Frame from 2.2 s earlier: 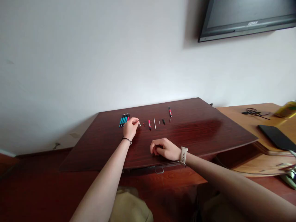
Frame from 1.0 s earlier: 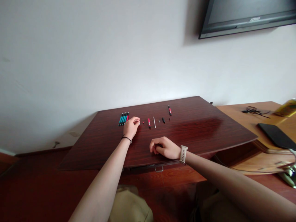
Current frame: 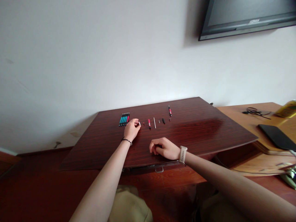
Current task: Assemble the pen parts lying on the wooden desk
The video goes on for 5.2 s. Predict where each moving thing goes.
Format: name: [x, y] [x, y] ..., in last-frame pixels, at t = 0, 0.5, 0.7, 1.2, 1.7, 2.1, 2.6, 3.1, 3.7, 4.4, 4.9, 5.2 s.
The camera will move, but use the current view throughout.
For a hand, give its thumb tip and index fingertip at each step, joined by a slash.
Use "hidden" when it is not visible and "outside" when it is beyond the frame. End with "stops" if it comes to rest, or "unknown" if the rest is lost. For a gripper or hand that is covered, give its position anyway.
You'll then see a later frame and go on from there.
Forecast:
left hand: [139, 126]/[139, 121] [138, 125]/[139, 119] [139, 125]/[139, 119] [139, 125]/[140, 120] [144, 124]/[145, 118] [151, 129]/[153, 124] [150, 128]/[152, 127] [148, 127]/[154, 125] [153, 127]/[156, 128] [154, 123]/[157, 122] [152, 122]/[153, 119] [151, 124]/[153, 122]
right hand: [159, 150]/[152, 154] [159, 151]/[152, 154] [160, 151]/[152, 154] [159, 150]/[152, 153] [159, 150]/[152, 153] [158, 151]/[152, 153] [159, 151]/[152, 153] [159, 150]/[152, 153] [158, 150]/[152, 153] [159, 150]/[152, 153] [159, 149]/[152, 151] [159, 134]/[156, 127]

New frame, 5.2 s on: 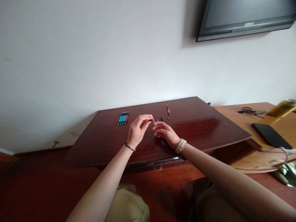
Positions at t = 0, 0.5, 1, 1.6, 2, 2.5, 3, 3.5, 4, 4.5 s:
pink pen barrel with black end: [151, 120] [150, 122] [131, 122] [127, 124] [128, 126] [129, 124] [135, 122] [142, 122] stops
left hand: [150, 122]/[151, 120] [149, 124]/[148, 122] [129, 119]/[127, 116] [124, 121]/[122, 120] [125, 122]/[123, 120] [126, 121]/[123, 120] [133, 119]/[129, 118] [141, 120]/[138, 118] [141, 121]/[138, 118] [142, 123]/[138, 120]
right hand: [158, 133]/[155, 125] [154, 123]/[154, 119] [148, 123]/[146, 119] [140, 125]/[139, 121] [139, 124]/[139, 123] [138, 121]/[139, 121] [145, 128]/[144, 128] [147, 127]/[147, 127] [148, 127]/[147, 127] [150, 125]/[148, 120]

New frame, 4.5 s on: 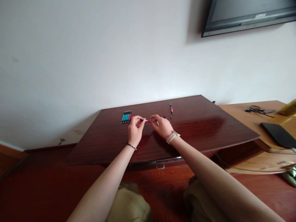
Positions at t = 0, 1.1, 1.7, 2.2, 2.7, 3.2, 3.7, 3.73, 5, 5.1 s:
pink pen barrel with black end: [147, 121] [147, 119] [157, 113] [158, 112] [164, 111] [162, 115] [164, 115] [162, 117] stops
left hand: [145, 121]/[141, 119] [150, 125]/[148, 124] [155, 130]/[156, 128] [155, 130]/[156, 130] [155, 130]/[156, 131] [155, 130]/[156, 130] [155, 130]/[156, 131] [155, 130]/[156, 131] [145, 124]/[149, 119] [145, 124]/[149, 120]
right hand: [153, 123]/[151, 119] [150, 122]/[145, 114] [158, 110]/[160, 108] [160, 108]/[162, 105] [166, 112]/[163, 108] [163, 115]/[161, 111] [165, 114]/[163, 110] [166, 114]/[163, 110] [164, 117]/[161, 114] [165, 117]/[163, 113]

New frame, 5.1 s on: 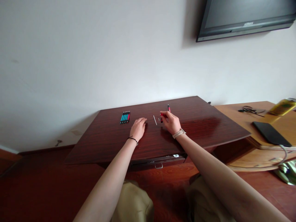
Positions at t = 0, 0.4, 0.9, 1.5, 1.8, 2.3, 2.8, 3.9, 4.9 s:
left hand: [143, 124]/[148, 120] [143, 124]/[147, 123] [143, 124]/[146, 124] [143, 124]/[146, 124] [147, 124]/[148, 122] [152, 124]/[152, 121] [153, 124]/[153, 122] [154, 123]/[153, 121] [155, 124]/[155, 119]

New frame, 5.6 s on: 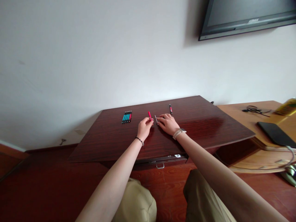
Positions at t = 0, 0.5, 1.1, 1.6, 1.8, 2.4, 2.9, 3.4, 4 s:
pink pen barrel with black end: [150, 116] [148, 116] [148, 115] [149, 115] [148, 115] [149, 116] [151, 116] [155, 117] [159, 119]
thin white ink refill: [156, 120] [155, 121] [156, 123] [157, 122] [156, 122] [157, 120] [157, 119] [171, 110] [170, 112]
right hand: [158, 122]/[156, 119] [158, 124]/[158, 126] [160, 122]/[158, 121] [163, 121]/[158, 117] [160, 123]/[158, 122] [163, 120]/[160, 118] [163, 120]/[159, 117] [170, 112]/[167, 112] [172, 110]/[167, 113]

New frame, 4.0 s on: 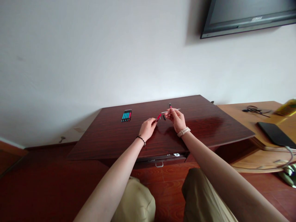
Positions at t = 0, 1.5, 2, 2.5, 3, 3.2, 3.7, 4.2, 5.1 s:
right hand: [172, 109]/[168, 112] [168, 111]/[161, 119] [170, 110]/[164, 117] stops

